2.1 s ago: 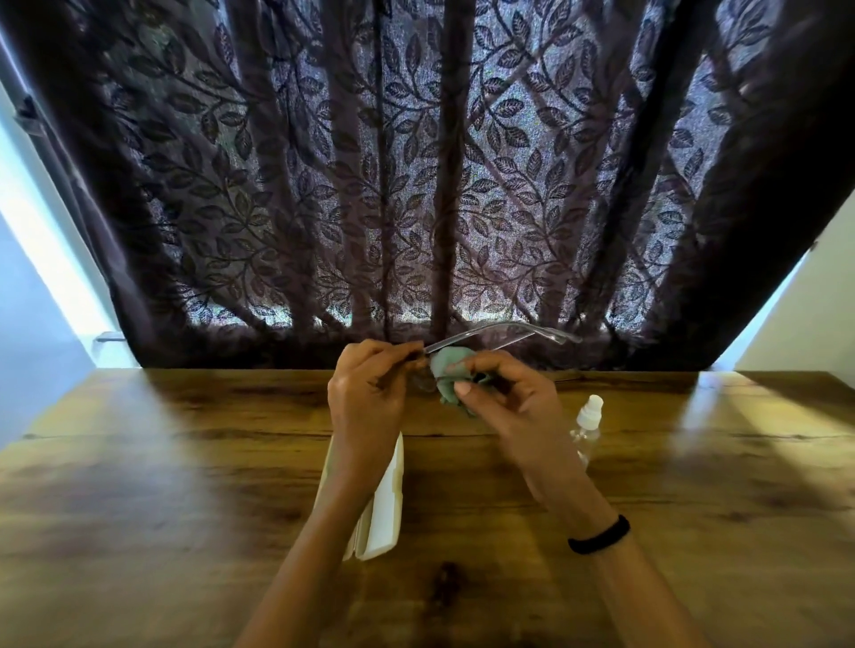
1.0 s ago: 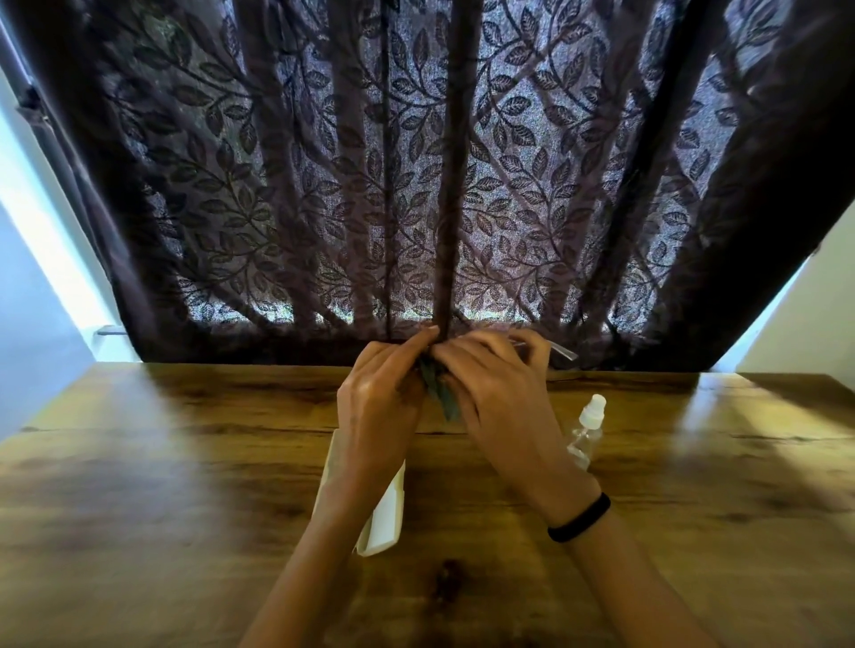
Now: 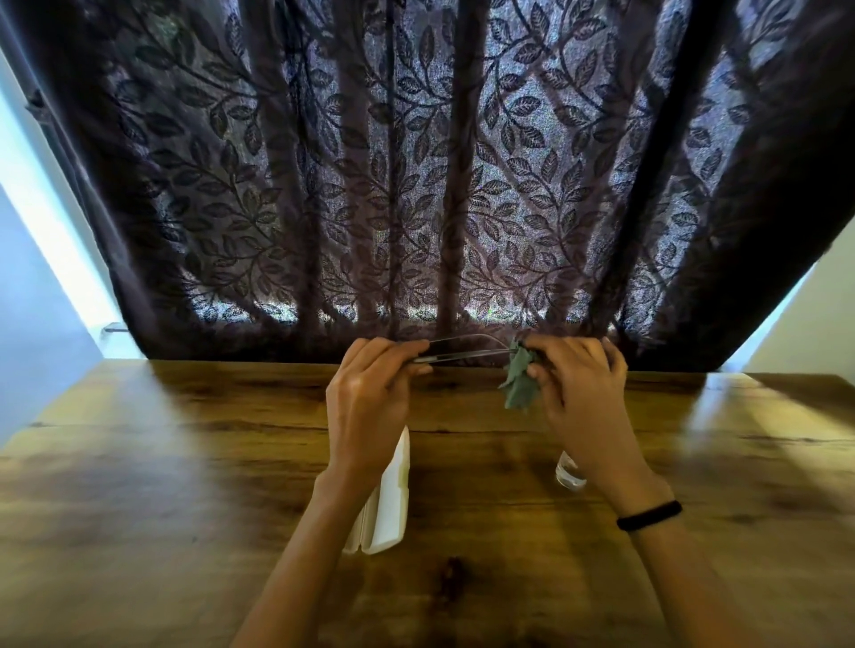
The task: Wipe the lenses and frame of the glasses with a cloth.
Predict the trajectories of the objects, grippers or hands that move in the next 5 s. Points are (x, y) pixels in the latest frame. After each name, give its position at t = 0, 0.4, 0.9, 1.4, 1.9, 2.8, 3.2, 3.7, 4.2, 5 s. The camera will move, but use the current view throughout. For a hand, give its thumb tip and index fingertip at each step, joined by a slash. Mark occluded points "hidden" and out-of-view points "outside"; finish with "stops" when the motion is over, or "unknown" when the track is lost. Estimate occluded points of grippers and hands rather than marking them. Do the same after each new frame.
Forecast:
thin-framed eyeglasses: (461, 355) (452, 351) (452, 356) (420, 350) (442, 375) (441, 424) (433, 422) (425, 402) (429, 402) (417, 421)
green cleaning cloth: (520, 375) (459, 382) (518, 379) (520, 378) (486, 370) (528, 347) (530, 350) (492, 382) (475, 400) (559, 354)
left hand: (412, 365)/(417, 342) (418, 370)/(434, 342) (407, 367)/(412, 348) (386, 346)/(387, 330) (394, 345)/(393, 328) (409, 364)/(404, 347) (398, 351)/(403, 357) (388, 339)/(391, 328) (392, 344)/(394, 328) (399, 372)/(396, 363)
right hand: (534, 368)/(523, 345) (464, 381)/(452, 363) (530, 371)/(517, 350) (534, 373)/(535, 343) (486, 373)/(488, 356) (522, 346)/(537, 329) (526, 345)/(540, 333) (494, 376)/(498, 369) (471, 397)/(478, 392) (564, 347)/(575, 340)

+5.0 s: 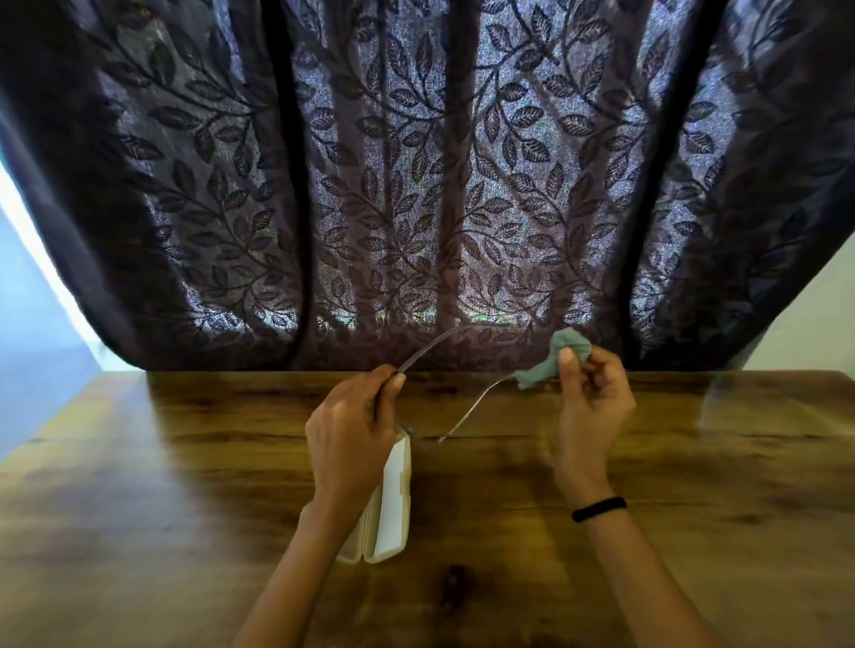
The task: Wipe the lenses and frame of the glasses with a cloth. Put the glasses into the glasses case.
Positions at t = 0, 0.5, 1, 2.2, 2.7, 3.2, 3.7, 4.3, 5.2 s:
thin-framed eyeglasses: (417, 428) (418, 430) (435, 426) (449, 436) (413, 439) (357, 466) (357, 488) (376, 492) (379, 500)
green cleaning cloth: (557, 357) (497, 465) (506, 469) stops
left hand: (398, 379)/(394, 370) (379, 374)/(377, 363) (378, 377)/(389, 377) (401, 423)/(409, 418) (357, 448)/(367, 445) (340, 505)/(320, 481) (376, 524)/(365, 505) (365, 544)/(362, 536) (360, 578)/(370, 554)
right hand: (563, 350)/(573, 343) (494, 441)/(499, 434) (493, 415)/(491, 392) (496, 415)/(491, 406) (481, 411)/(470, 397) (414, 406)/(409, 404) (402, 426)/(393, 422) (438, 452)/(425, 445) (438, 458)/(427, 454)

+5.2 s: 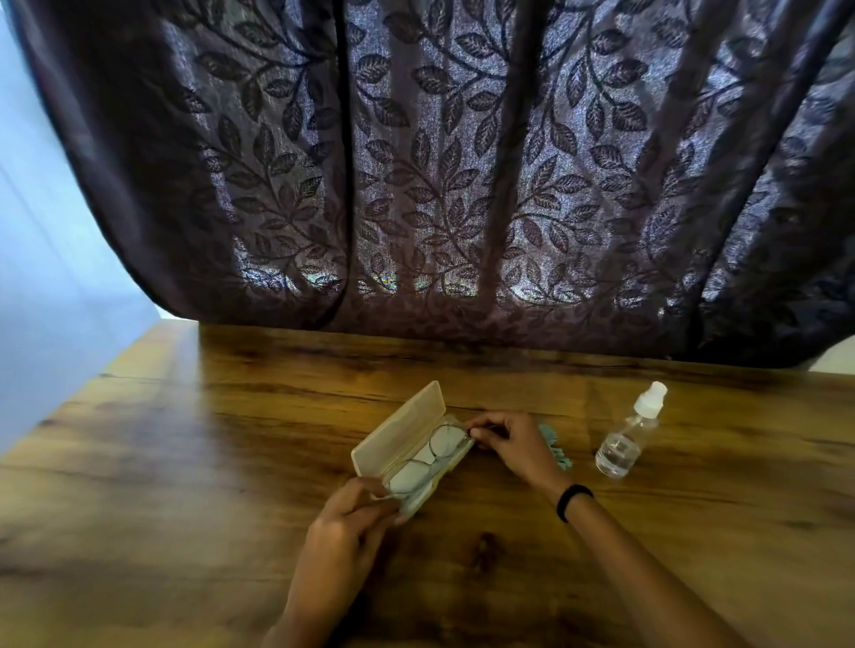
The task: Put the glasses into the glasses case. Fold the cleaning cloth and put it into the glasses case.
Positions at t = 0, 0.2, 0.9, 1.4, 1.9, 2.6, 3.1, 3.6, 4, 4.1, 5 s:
thin-framed eyeglasses: (427, 460) (426, 458) (424, 454) (466, 461) stops
green cleaning cloth: (553, 446) (553, 446) (553, 446) (553, 446) (550, 444) (542, 449) (547, 410) (563, 413) (572, 420) (573, 420) (577, 399)
left hand: (393, 532)/(404, 511) (395, 530)/(407, 507) (400, 525)/(406, 503) (459, 475)/(464, 454) (537, 452)/(544, 420) (544, 414)/(551, 406) (487, 373)/(499, 377) (493, 384)/(501, 390) (530, 437)/(511, 377) (525, 428)/(505, 379) (496, 377)/(509, 359)
right hand: (473, 429)/(463, 424) (472, 428)/(459, 421) (471, 419)/(462, 412) (561, 424)/(552, 414) (563, 460)/(552, 438) (573, 402)/(569, 400) (606, 387)/(596, 386) (620, 384)/(610, 382) (625, 384)/(607, 385) (624, 383)/(607, 384) (636, 391)/(625, 389)

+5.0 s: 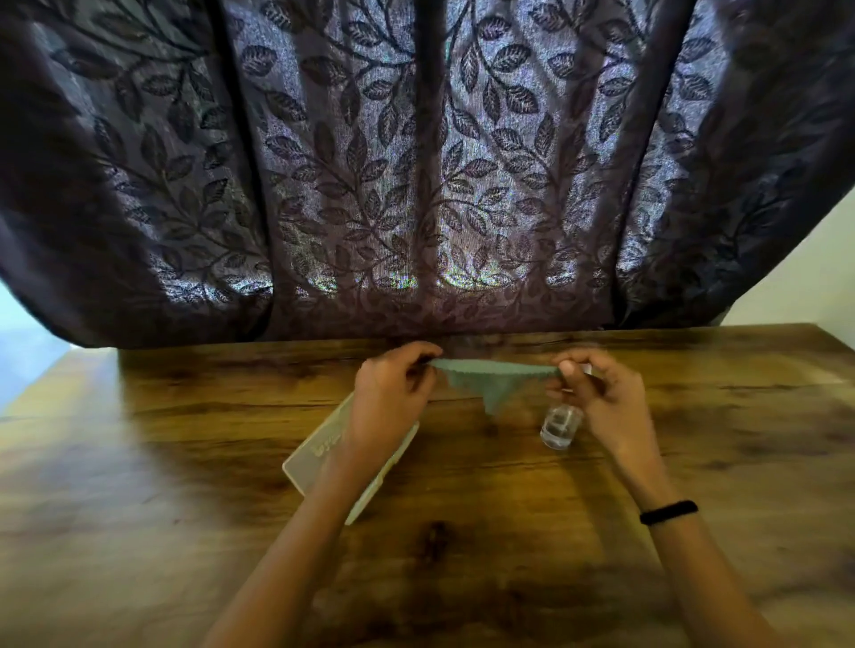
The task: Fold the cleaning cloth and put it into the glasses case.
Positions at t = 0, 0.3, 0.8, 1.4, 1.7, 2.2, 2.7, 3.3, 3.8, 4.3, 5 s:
green cleaning cloth: (492, 379) (485, 463) (484, 488) (481, 473) (478, 465) (479, 466) (478, 468) (481, 485) (481, 477) (484, 473) (473, 470)
left hand: (428, 367)/(438, 348) (440, 476)/(452, 458) (442, 511)/(451, 497) (437, 446)/(436, 434) (441, 435)/(436, 417) (450, 467)/(444, 440) (440, 482)/(444, 473) (429, 534)/(435, 506) (435, 462)/(431, 463) (446, 453)/(441, 437) (423, 501)/(424, 486)
right hand: (559, 364)/(549, 363) (547, 474)/(538, 475) (539, 510)/(534, 512) (522, 451)/(522, 454) (526, 442)/(519, 432) (525, 476)/(517, 466) (533, 493)/(520, 482) (537, 506)/(524, 499) (526, 462)/(521, 467) (521, 447)/(520, 451) (522, 475)/(513, 466)

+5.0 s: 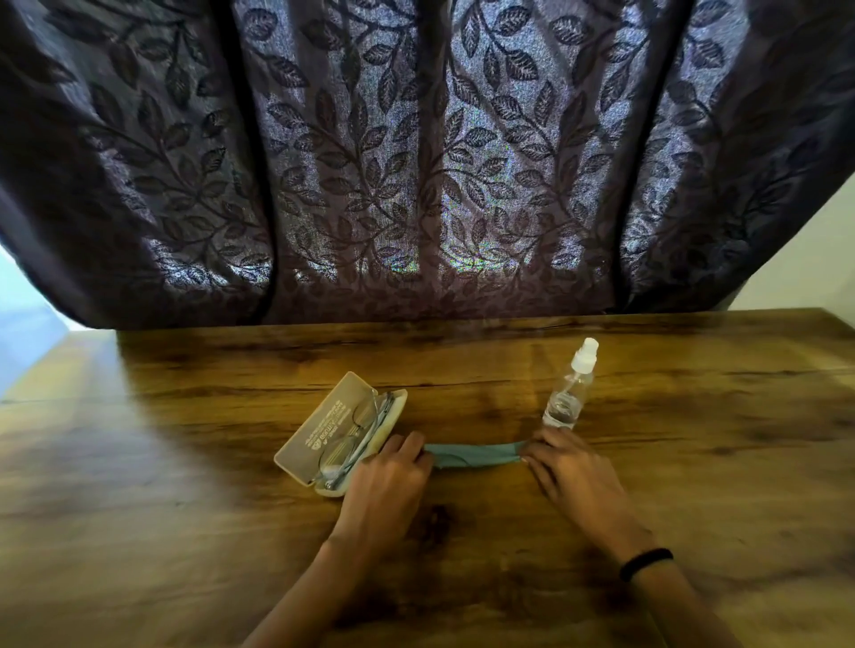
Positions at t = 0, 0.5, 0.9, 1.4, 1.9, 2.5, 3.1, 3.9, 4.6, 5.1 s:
green cleaning cloth: (474, 454) (474, 460) (479, 459) (476, 461) (442, 460) (456, 460) (456, 461) (452, 462) (445, 451) (348, 404)
left hand: (423, 485)/(425, 471) (417, 508)/(422, 483) (486, 498)/(480, 453) (477, 496)/(476, 448) (407, 450)/(414, 423) (445, 464)/(448, 437) (446, 442)/(441, 439) (433, 461)/(439, 440) (438, 448)/(453, 410) (347, 419)/(350, 402)
right hand: (523, 459)/(514, 451) (529, 465)/(520, 456) (519, 447)/(519, 430) (514, 452)/(521, 452) (447, 442)/(446, 429) (475, 461)/(468, 440) (477, 469)/(462, 447) (471, 456)/(466, 447) (449, 448)/(452, 444) (375, 388)/(365, 383)

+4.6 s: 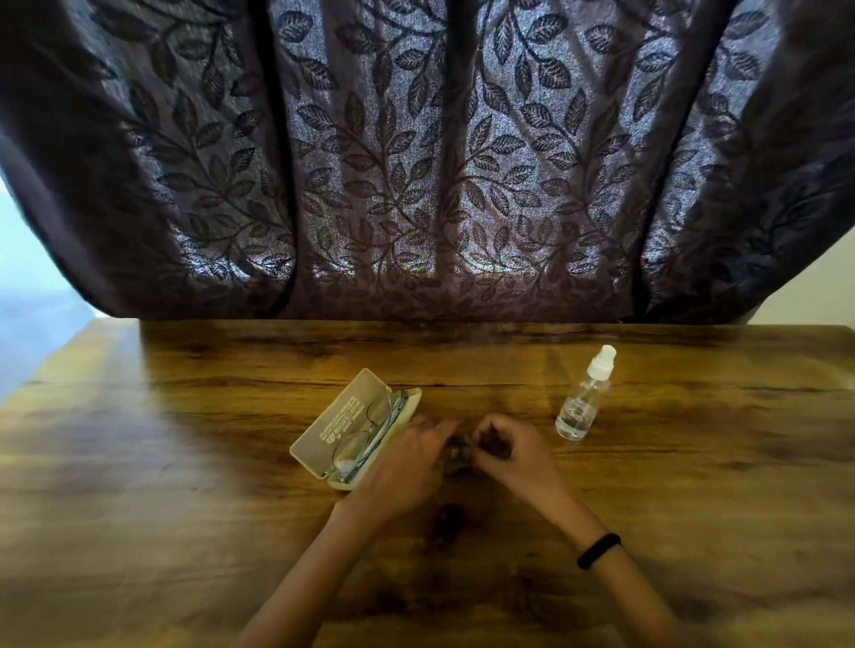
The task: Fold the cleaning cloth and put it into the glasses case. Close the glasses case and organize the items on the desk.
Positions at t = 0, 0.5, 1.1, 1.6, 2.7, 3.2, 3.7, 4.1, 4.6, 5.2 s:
green cleaning cloth: (458, 452) (365, 399) (380, 422) (373, 426) hidden (390, 442) (389, 443) (382, 443) (380, 442) (386, 430)
translucent hinged glasses case: (355, 430) (355, 430) (355, 430) (353, 431) (392, 447) (374, 446) (372, 442) stops
left hand: (451, 448)/(467, 411) (363, 415)/(368, 398) (366, 416)/(367, 411) (330, 403)/(340, 417) (419, 451)/(384, 396) (386, 432)/(366, 409) (362, 419)/(363, 407) stops
right hand: (462, 448)/(466, 444) (392, 385)/(382, 379) (398, 395)/(379, 399) (400, 407)/(402, 382) (420, 400)/(419, 392) (391, 438)/(393, 407) (398, 442)/(393, 406) (394, 435)/(381, 405) (352, 446)/(367, 394) (359, 451)/(368, 393)

